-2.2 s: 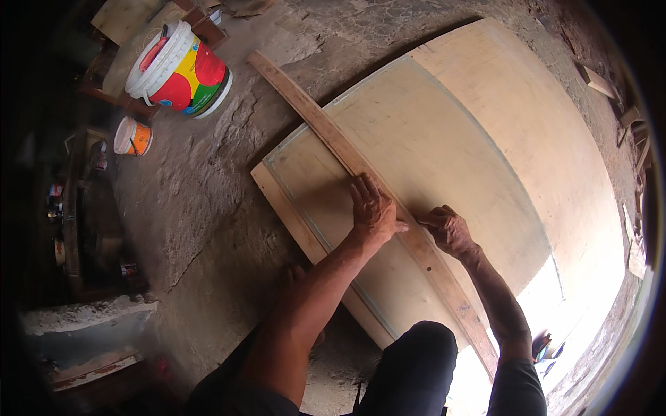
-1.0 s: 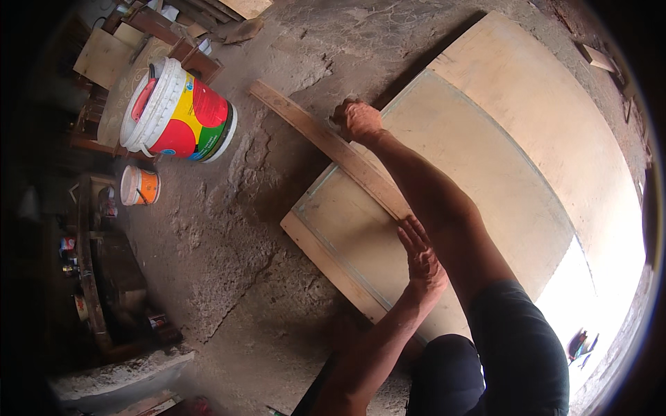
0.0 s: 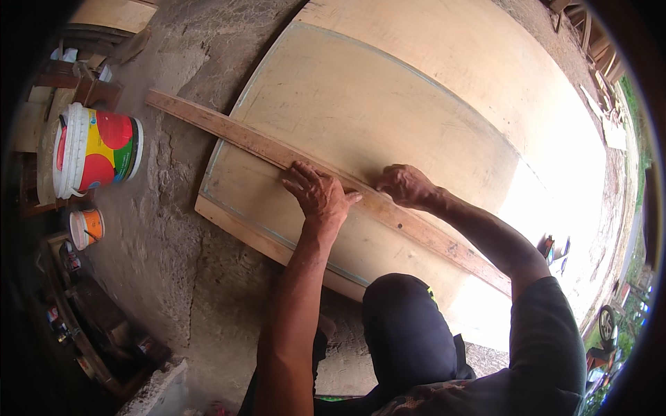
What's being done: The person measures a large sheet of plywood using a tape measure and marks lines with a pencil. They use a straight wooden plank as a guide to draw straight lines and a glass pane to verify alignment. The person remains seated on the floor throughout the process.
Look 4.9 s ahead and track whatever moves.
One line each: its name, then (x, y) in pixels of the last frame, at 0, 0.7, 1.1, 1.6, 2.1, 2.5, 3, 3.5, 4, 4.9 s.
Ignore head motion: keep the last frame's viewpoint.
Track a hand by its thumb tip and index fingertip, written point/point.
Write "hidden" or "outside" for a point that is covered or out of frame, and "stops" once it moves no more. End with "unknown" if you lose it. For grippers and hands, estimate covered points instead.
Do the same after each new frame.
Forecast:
long wooden plank: (373, 204) (396, 227) (405, 225) (431, 244) (440, 250) (436, 249) (431, 243) (425, 236) (396, 212) (375, 198)
slim glass cutter: hidden (565, 264) (565, 264) (565, 264) (565, 264) (565, 264) (560, 263) (573, 245) (434, 209) (424, 216)
small brown swab: (380, 185) (446, 219) (438, 214) (472, 232) (504, 257) (511, 269) (529, 287) stops
left hand: (356, 196)/(312, 172) (347, 196)/(305, 170) (414, 236)/(378, 213) (413, 239)/(376, 211) (409, 238)/(373, 207) (405, 237)/(369, 205) unknown
right hand: (381, 186)/(381, 190) (431, 231)/(432, 221) (420, 223)/(422, 211) (456, 242)/(450, 243) (496, 259)/(492, 258) (501, 277)/(498, 275) (562, 268)/(562, 266) (570, 255)/(570, 255) (417, 205)/(420, 199) (413, 210)/(414, 202)

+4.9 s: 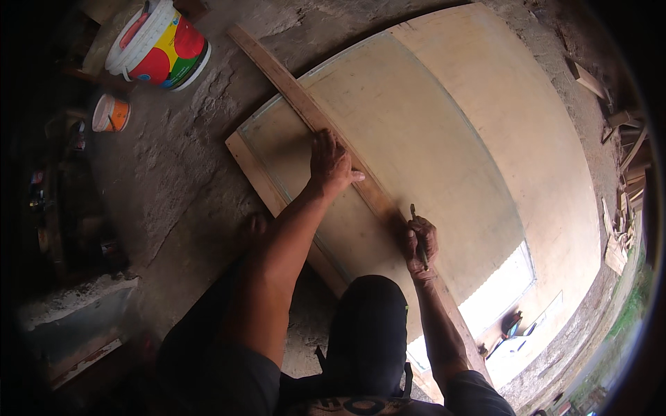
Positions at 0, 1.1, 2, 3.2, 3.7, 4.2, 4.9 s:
long wooden plank: (383, 205) (372, 188) (353, 154) stops
slim glass cutter: (419, 234) (388, 185) (322, 95) (319, 84) stops
left hand: (361, 177)/(334, 137) (368, 178)/(339, 138) (374, 180)/(346, 143) (375, 187)/(344, 142) stops
right hand: (411, 228)/(414, 222) (376, 173)/(375, 166) (310, 86)/(308, 83) stops

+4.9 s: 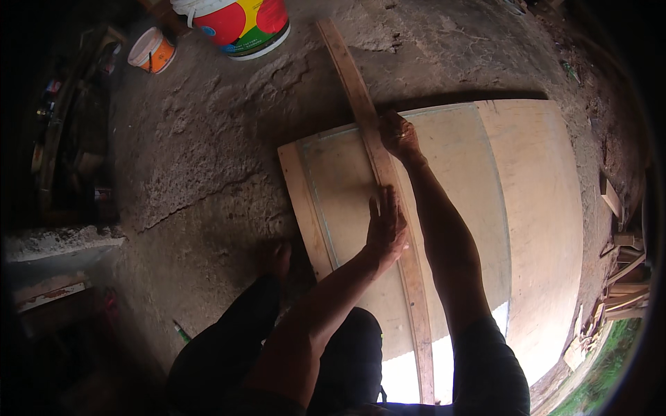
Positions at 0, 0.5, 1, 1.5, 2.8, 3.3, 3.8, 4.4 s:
long wooden plank: (400, 213) (400, 215) (412, 262) (420, 299) (414, 303) (413, 312) (401, 313) (402, 314)
slim glass cutter: (395, 128) (397, 130) (421, 210) (433, 294) (437, 351) (437, 361) (436, 379) (436, 398)
right hand: (381, 121)/(384, 121) (381, 123)/(383, 126) (406, 200)/(404, 200) (424, 291)/(424, 286) (429, 355)/(432, 347) (430, 365)/(433, 358) (430, 385)/(432, 380) (432, 405)/(435, 402)

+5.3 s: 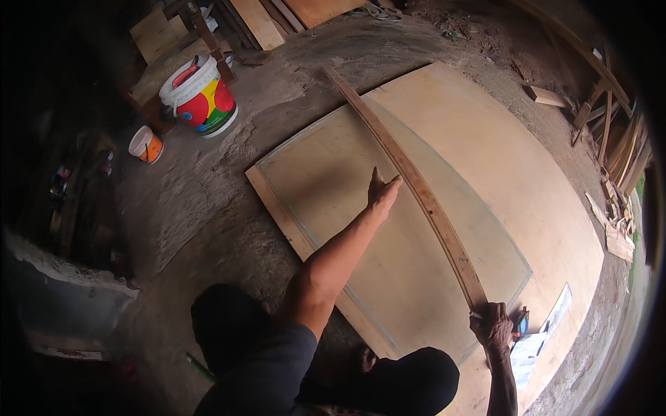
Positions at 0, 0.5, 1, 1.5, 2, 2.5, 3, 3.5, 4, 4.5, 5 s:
long wooden plank: (429, 203) (510, 187) (502, 174) (498, 182) stops
clear glass pane: (395, 224) (395, 224) (395, 224) (395, 224) (383, 211) (394, 223) (406, 225) (403, 219) (397, 222) (379, 234) (384, 241)
slim glass cutter: (493, 317) (528, 237) (527, 232) (505, 217) (513, 219) stops
left hand: (397, 176)/(370, 166) (249, 204)/(241, 178) (195, 271)/(190, 254) (233, 240)/(222, 228) (255, 166)/(250, 158) (274, 156)/(271, 149) (274, 157)/(272, 149) (276, 154)/(269, 150) (267, 164)/(261, 159) (250, 168)/(247, 164) (245, 192)/(255, 202)
right hand: (475, 316)/(486, 308) (519, 241)/(529, 232) (522, 235)/(528, 226) (506, 225)/(507, 210) (480, 303)/(490, 292) (428, 387)/(441, 390) (441, 384)/(447, 386) (450, 375)/(449, 382) (451, 378)/(453, 385) (424, 393)/(428, 397) (382, 386)/(382, 382)

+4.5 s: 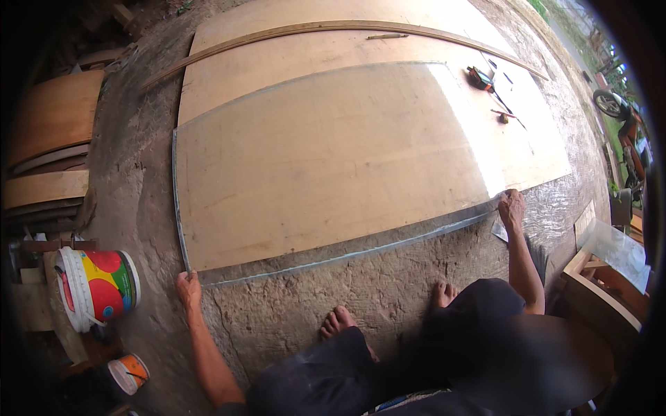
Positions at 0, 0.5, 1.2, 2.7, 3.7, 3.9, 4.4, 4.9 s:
clear glass pane: (328, 164) (337, 161) (344, 186) (323, 213) (356, 218) (359, 210) (360, 206) (365, 205)
left hand: (193, 268)/(187, 270) (217, 285)/(231, 281) (230, 283)/(237, 273) (248, 315)/(257, 302) (241, 323)/(246, 312) unknown
right hand: (503, 193)/(508, 192) (483, 227)/(476, 227) (462, 248)/(458, 250) (483, 260)/(474, 254) (477, 270)/(467, 267) (478, 265)/(466, 260) (480, 261)/(466, 253) (488, 259)/(475, 252)

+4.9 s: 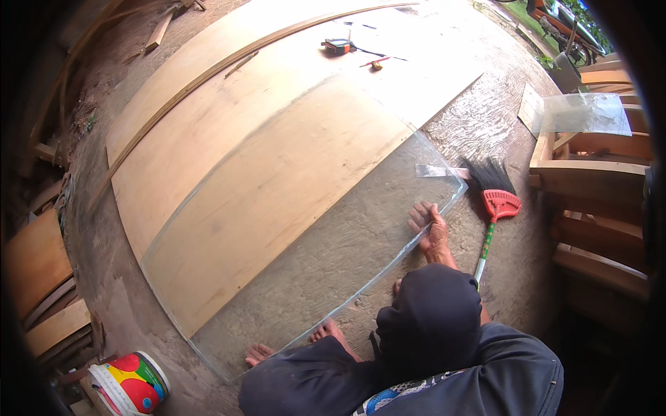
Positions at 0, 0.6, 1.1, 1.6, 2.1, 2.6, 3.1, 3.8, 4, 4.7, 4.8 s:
clear glass pane: (299, 216) (298, 215) (298, 219) (276, 241) (278, 239) (282, 235) (281, 236) (282, 237) (280, 246) (296, 198) (302, 192)
right hand: (435, 203)/(421, 202) (435, 201)/(421, 200) (436, 203)/(421, 202) (446, 194)/(432, 197) (449, 194)/(434, 199) (455, 199)/(436, 202) (455, 199)/(436, 202) (457, 200)/(437, 204) (459, 201)/(442, 205) (458, 158)/(432, 158) (457, 142)/(429, 141)

